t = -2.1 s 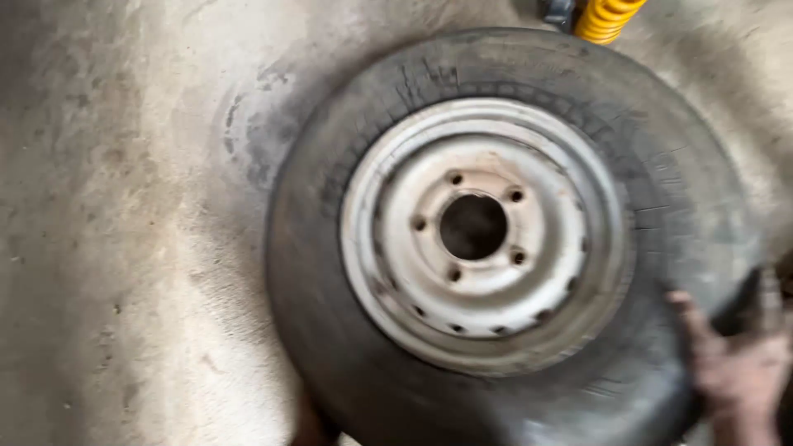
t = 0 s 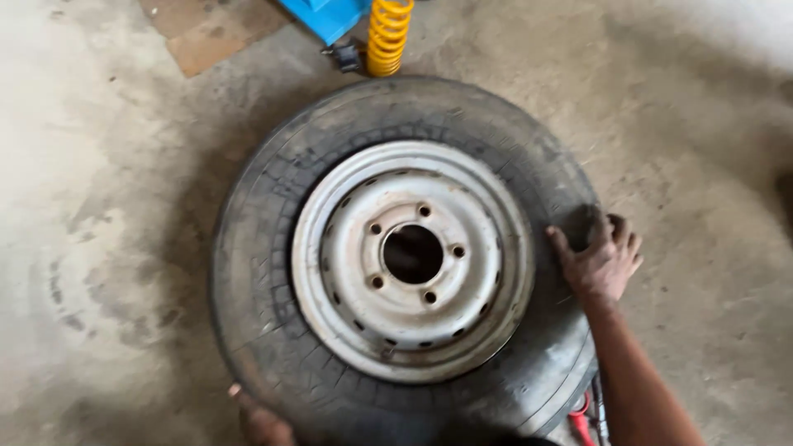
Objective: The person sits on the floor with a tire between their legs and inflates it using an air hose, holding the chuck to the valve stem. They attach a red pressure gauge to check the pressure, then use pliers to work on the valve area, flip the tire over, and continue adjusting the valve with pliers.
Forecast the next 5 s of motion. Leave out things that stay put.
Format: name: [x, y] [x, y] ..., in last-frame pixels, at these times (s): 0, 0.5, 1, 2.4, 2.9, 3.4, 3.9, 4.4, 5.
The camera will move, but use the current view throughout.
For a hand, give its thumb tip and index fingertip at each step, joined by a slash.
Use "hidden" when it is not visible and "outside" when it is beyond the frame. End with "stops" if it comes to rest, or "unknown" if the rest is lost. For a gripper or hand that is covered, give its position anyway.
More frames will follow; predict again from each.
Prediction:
tire on silver steel rim: [411, 254] [368, 234] [498, 256] stops
teal-handled pliers: hidden hidden [601, 400] [601, 400] [664, 371] [478, 389] [409, 358] [433, 359] [436, 359]
small metal valve tool: hidden hidden [333, 322] hidden hidden hidden hidden [492, 373] [487, 370]
left hand: [309, 392]/[302, 391] [358, 339]/[333, 335] [351, 325]/[331, 325] unknown
right hand: [544, 235]/[596, 209] [553, 329]/[576, 308] outside [586, 386]/[594, 358] [656, 384]/[649, 384] [596, 380]/[591, 355] [497, 384]/[499, 372] [491, 369]/[490, 359] [490, 372]/[475, 355]

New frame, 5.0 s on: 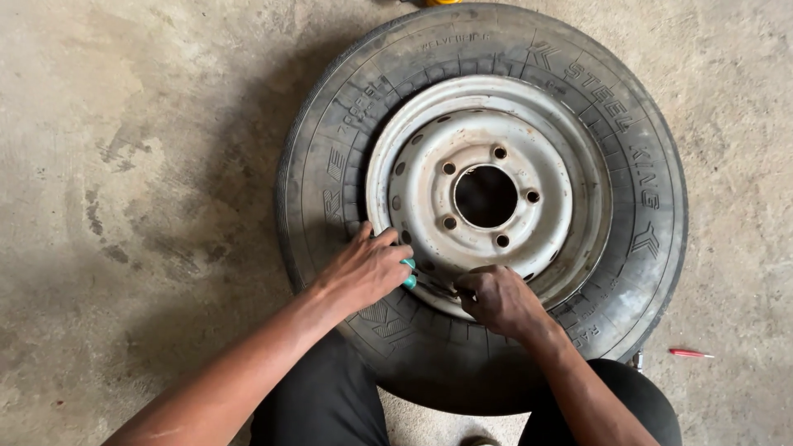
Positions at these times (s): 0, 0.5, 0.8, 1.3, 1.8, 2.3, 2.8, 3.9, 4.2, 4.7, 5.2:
left hand: [392, 275]/[381, 283] [400, 267]/[401, 262] [397, 260]/[390, 259] [399, 257]/[395, 257] [399, 256]/[396, 257] [395, 255]/[393, 254] [392, 254]/[392, 254] [387, 251]/[390, 249] stops
right hand: [466, 299]/[455, 281] [474, 292]/[464, 278] [472, 283]/[471, 286] [466, 285]/[478, 287] [471, 280]/[471, 278] [467, 275]/[457, 279] [458, 282]/[465, 271] [453, 284]/[461, 267] [455, 281]/[445, 280] stops

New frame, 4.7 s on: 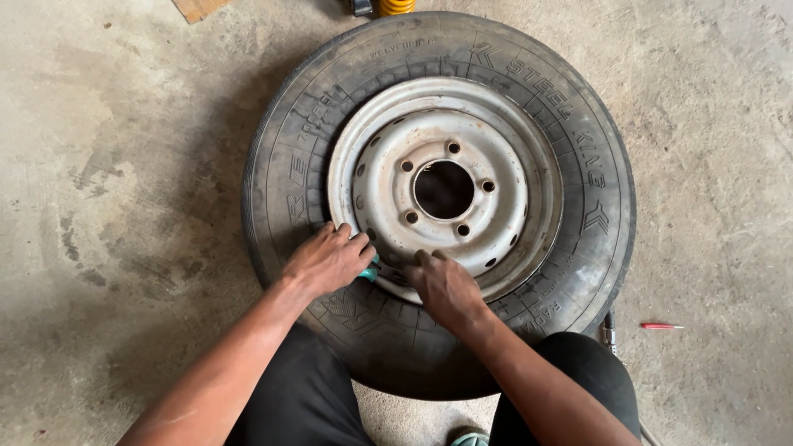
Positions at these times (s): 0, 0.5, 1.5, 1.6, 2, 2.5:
teal-handled pliers: [378, 270] [376, 269] [373, 268] [372, 268] [372, 268] [354, 267]
small metal valve tool: hidden hidden hidden [408, 272] [436, 238] [428, 239]
left hand: [352, 256]/[356, 253] [350, 257]/[359, 249] [342, 254]/[359, 244] [343, 254]/[360, 243] [345, 257]/[360, 245] [330, 257]/[347, 246]
right hand: [419, 272]/[416, 275] [419, 273]/[412, 277] [419, 267]/[414, 265] [410, 268]/[409, 267] [434, 243]/[432, 231] [625, 262]/[627, 255]

